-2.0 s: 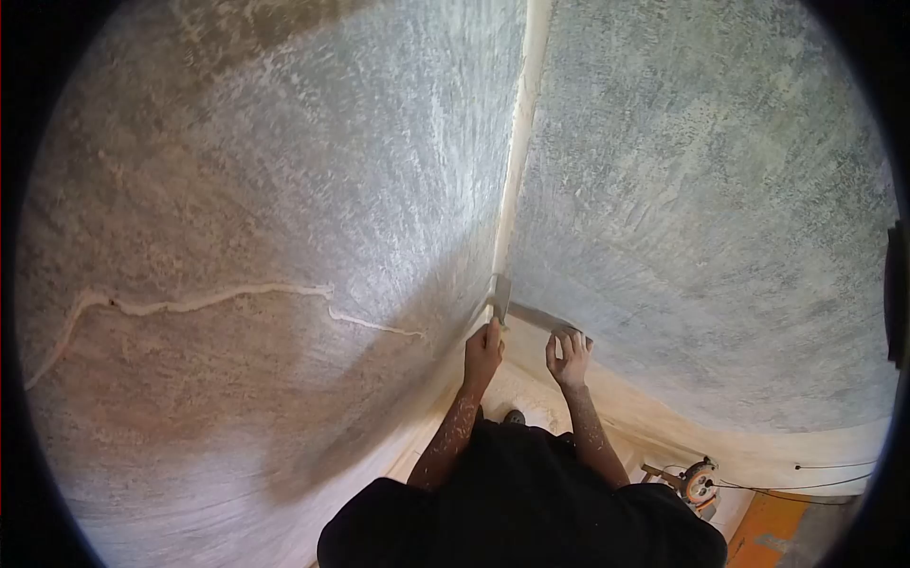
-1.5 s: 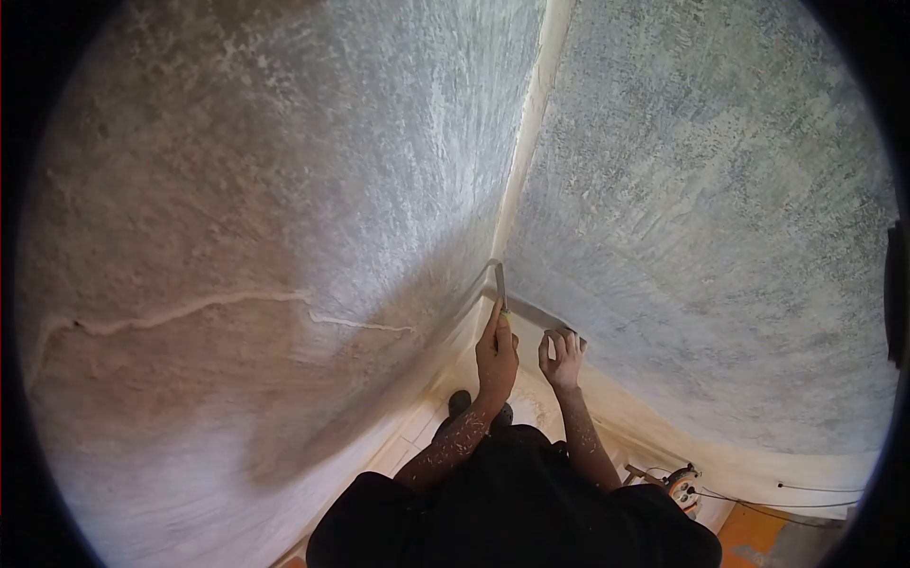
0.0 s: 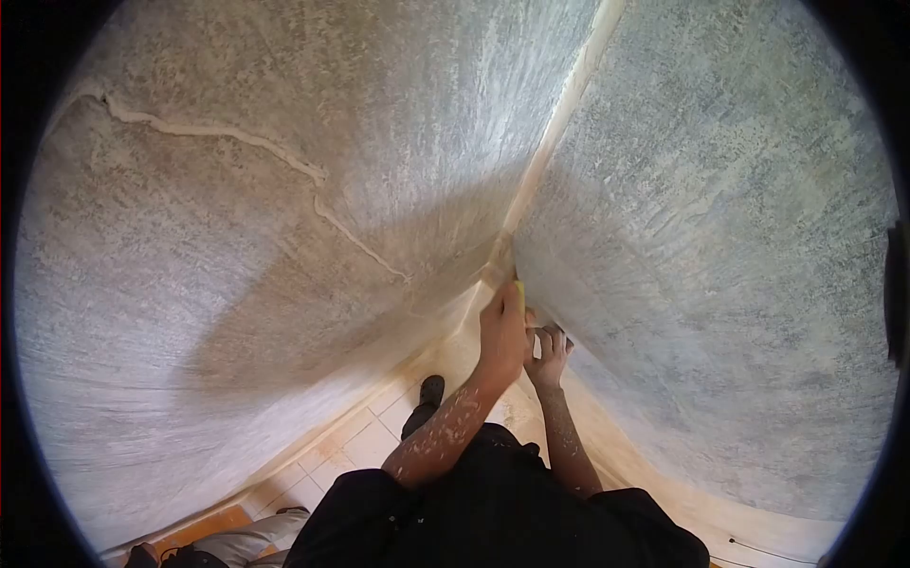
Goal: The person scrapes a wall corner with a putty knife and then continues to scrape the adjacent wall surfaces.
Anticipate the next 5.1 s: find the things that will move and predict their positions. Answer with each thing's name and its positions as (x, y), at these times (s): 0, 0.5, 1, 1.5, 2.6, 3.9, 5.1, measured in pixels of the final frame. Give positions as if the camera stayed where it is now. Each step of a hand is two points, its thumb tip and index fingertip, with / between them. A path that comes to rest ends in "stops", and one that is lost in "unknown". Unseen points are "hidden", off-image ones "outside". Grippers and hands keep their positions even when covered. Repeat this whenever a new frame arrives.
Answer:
putty knife with yellow-green handle: (516, 274) (519, 273) (517, 278) (530, 274) (514, 258) (519, 243) (516, 243)
left hand: (516, 292)/(525, 283) (518, 294)/(521, 277) (511, 298)/(520, 284) (524, 300)/(530, 280) (528, 296)/(525, 272) (515, 264)/(524, 253) (514, 261)/(523, 249)

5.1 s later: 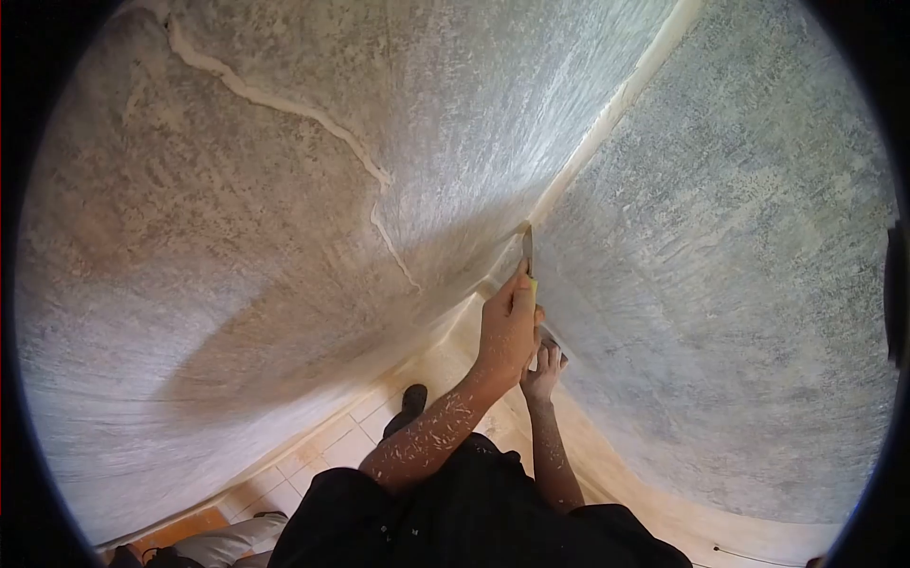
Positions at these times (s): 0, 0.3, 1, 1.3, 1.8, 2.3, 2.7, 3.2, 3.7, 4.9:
putty knife with yellow-green handle: (529, 260) (530, 267) (529, 271) (536, 265) (528, 257) (525, 261) (529, 256) (515, 281) (508, 275) (523, 258)
left hand: (527, 278)/(533, 266) (527, 287)/(535, 273) (520, 289)/(531, 278) (529, 298)/(532, 269) (517, 286)/(523, 261) (518, 295)/(526, 276) (516, 289)/(524, 265) (505, 309)/(504, 280) (501, 297)/(501, 270) (507, 294)/(508, 266)

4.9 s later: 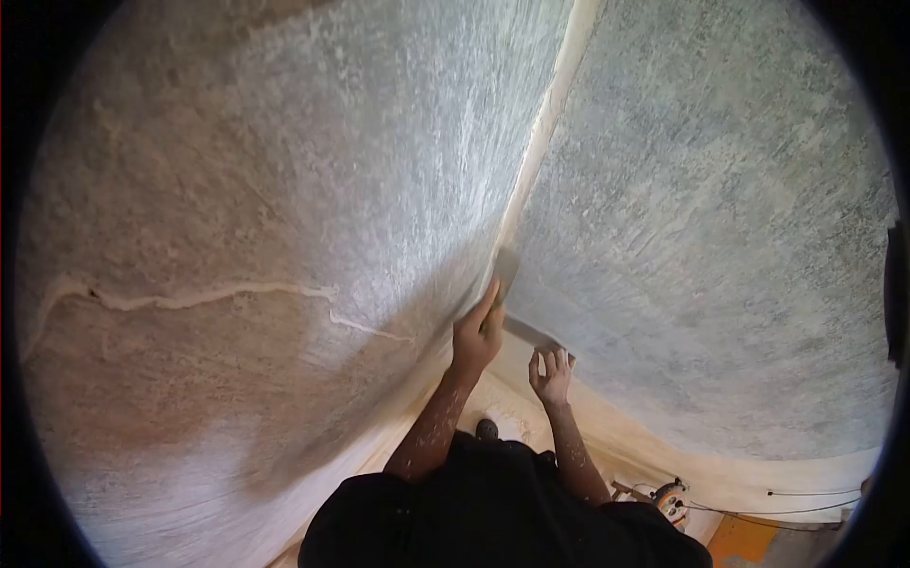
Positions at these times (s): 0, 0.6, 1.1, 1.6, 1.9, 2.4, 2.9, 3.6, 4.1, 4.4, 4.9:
putty knife with yellow-green handle: (503, 275) (503, 266) (502, 271) (496, 288) (502, 271) (504, 271) (506, 261) (503, 278) (504, 274) (518, 231) (497, 285)
left hand: (496, 314)/(491, 287) (496, 306)/(490, 275) (494, 309)/(490, 279) (492, 315)/(487, 286) (498, 306)/(493, 273) (500, 300)/(496, 268) (504, 302)/(495, 267) (499, 308)/(494, 278) (503, 305)/(496, 274) (513, 281)/(506, 247) (499, 311)/(490, 283)

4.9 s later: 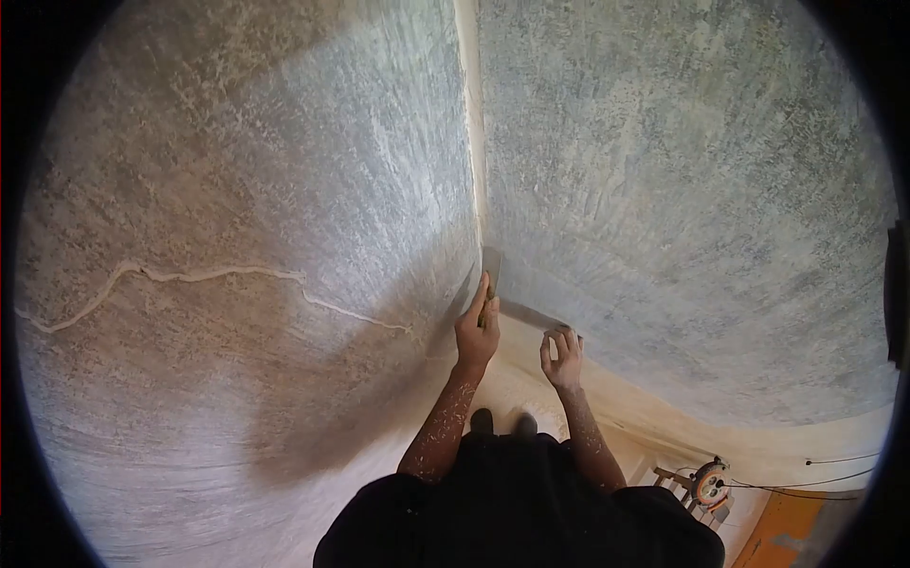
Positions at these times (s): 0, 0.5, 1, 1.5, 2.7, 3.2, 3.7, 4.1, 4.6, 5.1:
putty knife with yellow-green handle: (489, 274) (494, 217) (491, 259) (493, 234) (489, 249) (486, 251) (486, 253) (488, 239) (492, 302) (495, 312)
left hand: (495, 298)/(482, 272) (497, 261)/(483, 228) (495, 286)/(483, 257) (494, 272)/(484, 241) (490, 280)/(482, 251) (489, 283)/(479, 253) (492, 283)/(478, 251) (488, 279)/(476, 248) (497, 332)/(483, 306) (495, 335)/(489, 315)

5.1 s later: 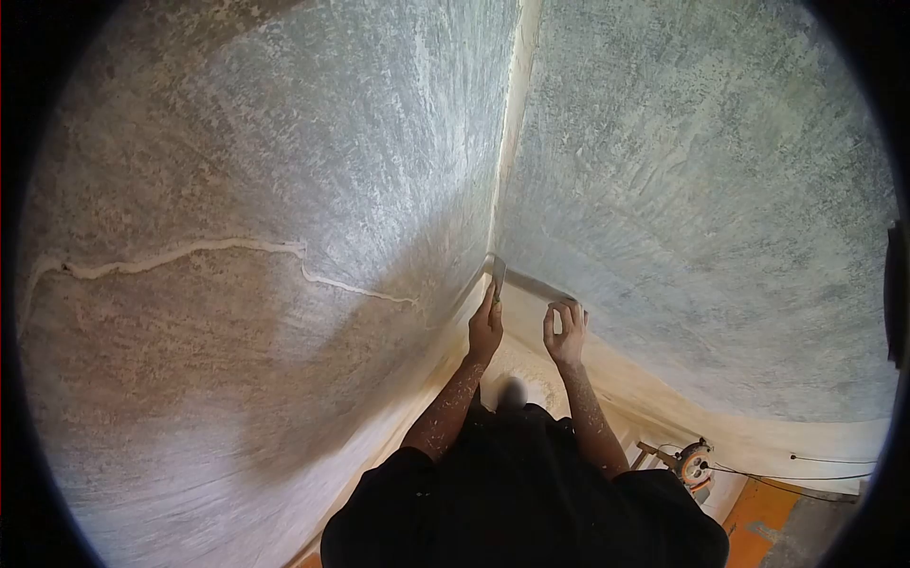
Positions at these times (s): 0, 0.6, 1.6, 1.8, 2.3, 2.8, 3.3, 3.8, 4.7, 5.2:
putty knife with yellow-green handle: (498, 280) (494, 280) (492, 271) (493, 274) (491, 276) (497, 262) (496, 258) (495, 269) (496, 253) (499, 261)
left hand: (497, 304)/(491, 283) (494, 301)/(486, 281) (491, 293)/(485, 275) (493, 294)/(486, 275) (489, 293)/(483, 275) (497, 285)/(489, 266) (495, 288)/(487, 268) (492, 291)/(486, 271) (495, 279)/(488, 257) (497, 287)/(488, 266)

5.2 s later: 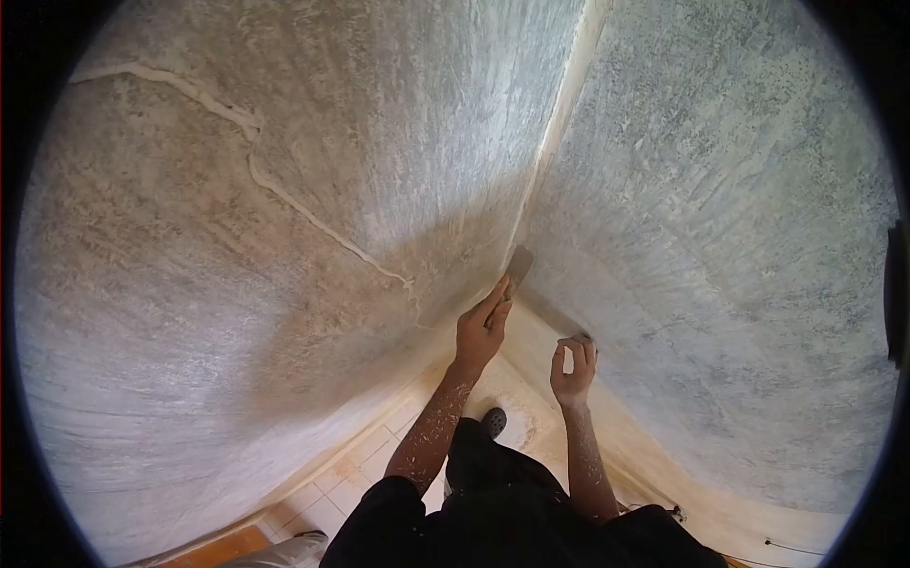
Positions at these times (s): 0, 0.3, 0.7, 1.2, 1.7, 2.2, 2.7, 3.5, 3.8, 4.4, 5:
putty knife with yellow-green handle: (516, 271) (522, 248) (529, 225) (529, 251) (541, 241) (531, 230) (535, 213) (530, 229) (532, 223) (514, 281) (516, 268)
left hand: (507, 300)/(503, 275) (520, 274)/(513, 242) (522, 269)/(515, 236) (522, 283)/(513, 251) (552, 290)/(540, 259) (527, 278)/(522, 246) (528, 255)/(518, 218) (524, 271)/(517, 235) (524, 263)/(516, 224) (515, 300)/(517, 288) (527, 284)/(525, 266)

